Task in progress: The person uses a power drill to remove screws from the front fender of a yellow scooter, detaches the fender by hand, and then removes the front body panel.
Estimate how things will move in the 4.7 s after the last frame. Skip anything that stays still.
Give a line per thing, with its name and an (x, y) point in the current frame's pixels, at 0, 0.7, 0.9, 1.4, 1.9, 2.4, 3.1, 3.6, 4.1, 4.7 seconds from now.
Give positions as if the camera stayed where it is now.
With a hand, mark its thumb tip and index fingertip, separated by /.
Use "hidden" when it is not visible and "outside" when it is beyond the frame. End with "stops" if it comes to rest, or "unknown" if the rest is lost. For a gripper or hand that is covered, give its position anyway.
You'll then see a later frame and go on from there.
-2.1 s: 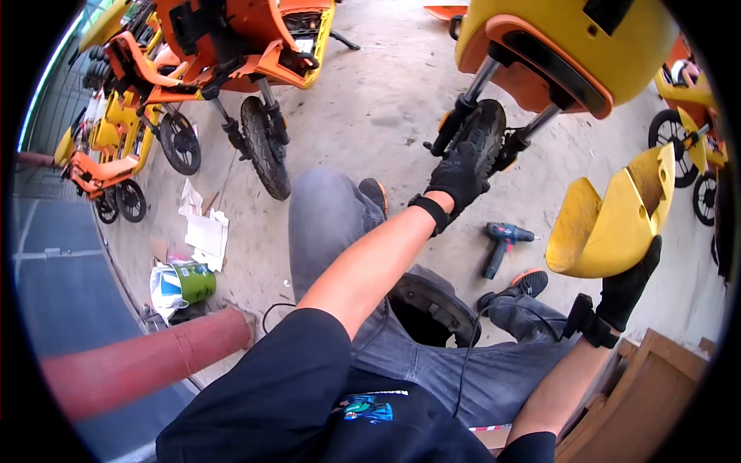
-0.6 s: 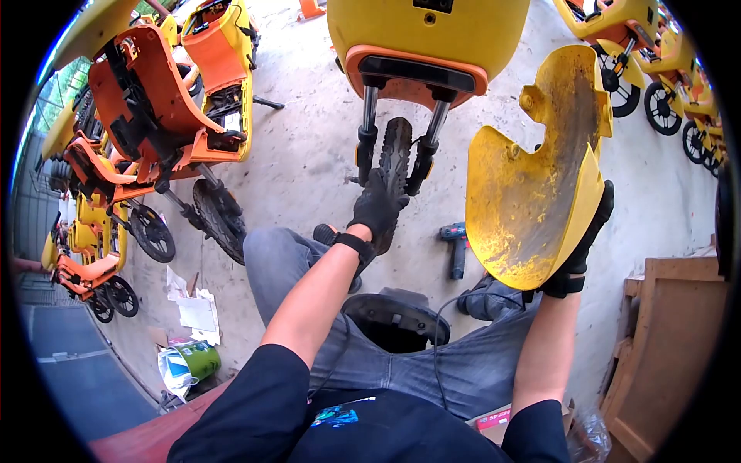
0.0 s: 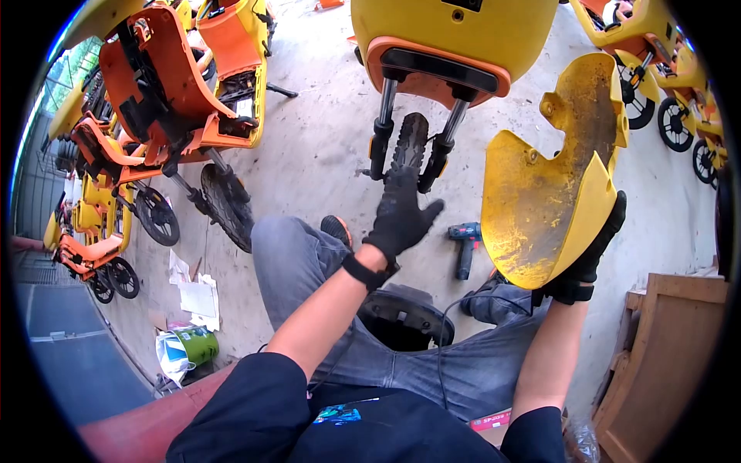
yellow front fender: (556, 179) (548, 168) (546, 170) (558, 165) (563, 150) (562, 155) (635, 152) hidden hidden hidden
black scooter front wheel: (406, 162) (397, 177) stops
left hand: (438, 201)/(412, 165) (510, 258)/(480, 180) (512, 249)/(492, 178) (485, 227)/(492, 165) (496, 226)/(477, 168) (490, 211)/(506, 179) (448, 221)/(436, 174) (460, 203)/(450, 163) (431, 205)/(418, 170) (443, 208)/(433, 167)
right hand: (616, 193)/(584, 166) (603, 178)/(572, 153) (595, 179)/(569, 157) (611, 188)/(574, 152) (566, 188)/(579, 162) (614, 178)/(586, 152) (619, 141)/(649, 131) unknown

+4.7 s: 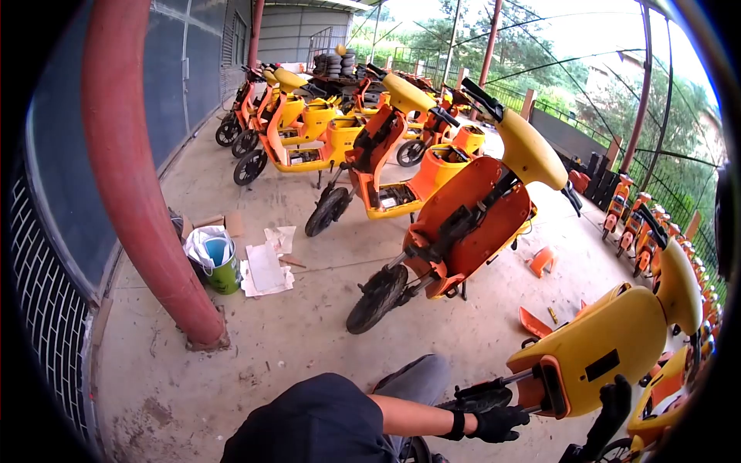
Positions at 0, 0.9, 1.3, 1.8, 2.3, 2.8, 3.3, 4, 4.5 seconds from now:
left hand: (513, 433)/(523, 419) (494, 437)/(505, 426) (503, 432)/(520, 415) (569, 352)/(563, 320) (559, 359)/(545, 344) (561, 361)/(549, 355) (558, 364)/(542, 358) (554, 369)/(542, 358) (557, 374)/(556, 346)
right hand: (611, 386)/(616, 376) (517, 445)/(517, 442) (520, 444)/(522, 441) (552, 447)/(552, 445) (567, 396)/(585, 407) (566, 402)/(577, 412) (567, 402)/(564, 406) (566, 404)/(563, 406) (643, 372)/(651, 372)

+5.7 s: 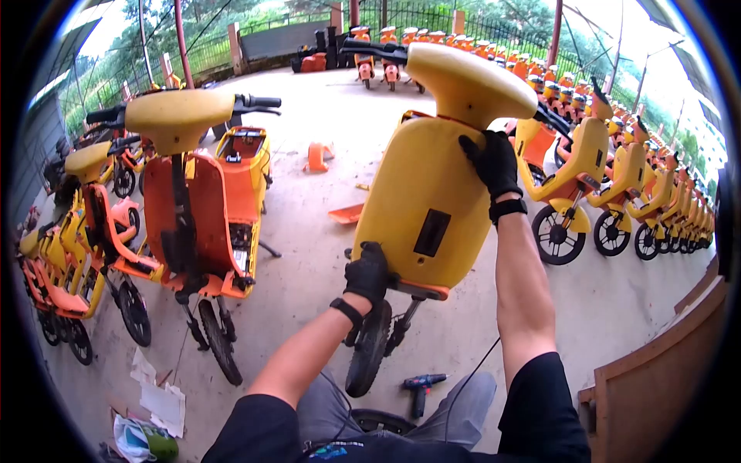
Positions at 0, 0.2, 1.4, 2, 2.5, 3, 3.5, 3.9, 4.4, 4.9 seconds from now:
left hand: (381, 261)/(370, 245) (383, 267)/(366, 246) (429, 145)/(410, 113) (449, 143)/(433, 116) (446, 140)/(438, 116) (450, 143)/(437, 124) (457, 138)/(441, 116) (454, 138)/(443, 117) (457, 149)/(448, 117) (456, 140)/(449, 110)
right hand: (462, 139)/(480, 136) (461, 140)/(479, 135) (474, 117)/(478, 127) (477, 110)/(475, 126) (468, 119)/(476, 127) (453, 131)/(466, 124) (460, 135)/(469, 125) (469, 142)/(481, 129) stops

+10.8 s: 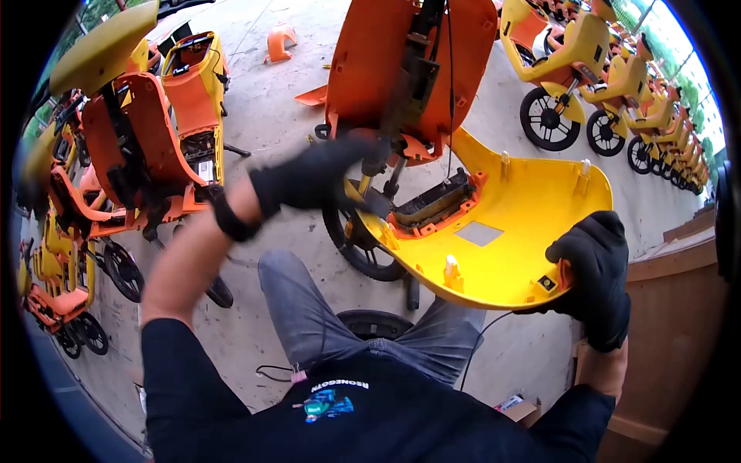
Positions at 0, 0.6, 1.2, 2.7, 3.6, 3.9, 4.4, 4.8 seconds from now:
yellow front body panel: (509, 231) (501, 139) (465, 108) (553, 266) (624, 333) (626, 331) (649, 260) (656, 172)
left hand: (373, 201)/(385, 149) (429, 194)/(411, 181) (374, 123)/(371, 140) (491, 328)/(485, 288) (551, 395)/(561, 377) (567, 380)/(573, 374) unknown
right hand: (526, 280)/(559, 253) (538, 154)/(529, 141) (547, 118)/(527, 108) (563, 252)/(567, 228) (650, 376)/(660, 353) (647, 411)/(661, 391) unknown

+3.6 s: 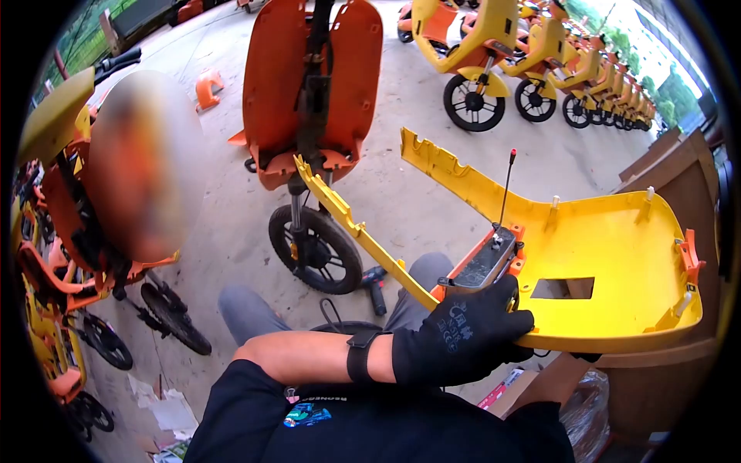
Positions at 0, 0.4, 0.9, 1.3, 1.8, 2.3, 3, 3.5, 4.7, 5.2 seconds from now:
yellow front body panel: (585, 266) (588, 264) (577, 182) (547, 94) outside hidden hidden hidden hidden hidden
left hand: (517, 348)/(520, 326) (529, 328)/(533, 320) unknown
right hand: (639, 300)/(641, 274) (651, 333)/(659, 310) unknown

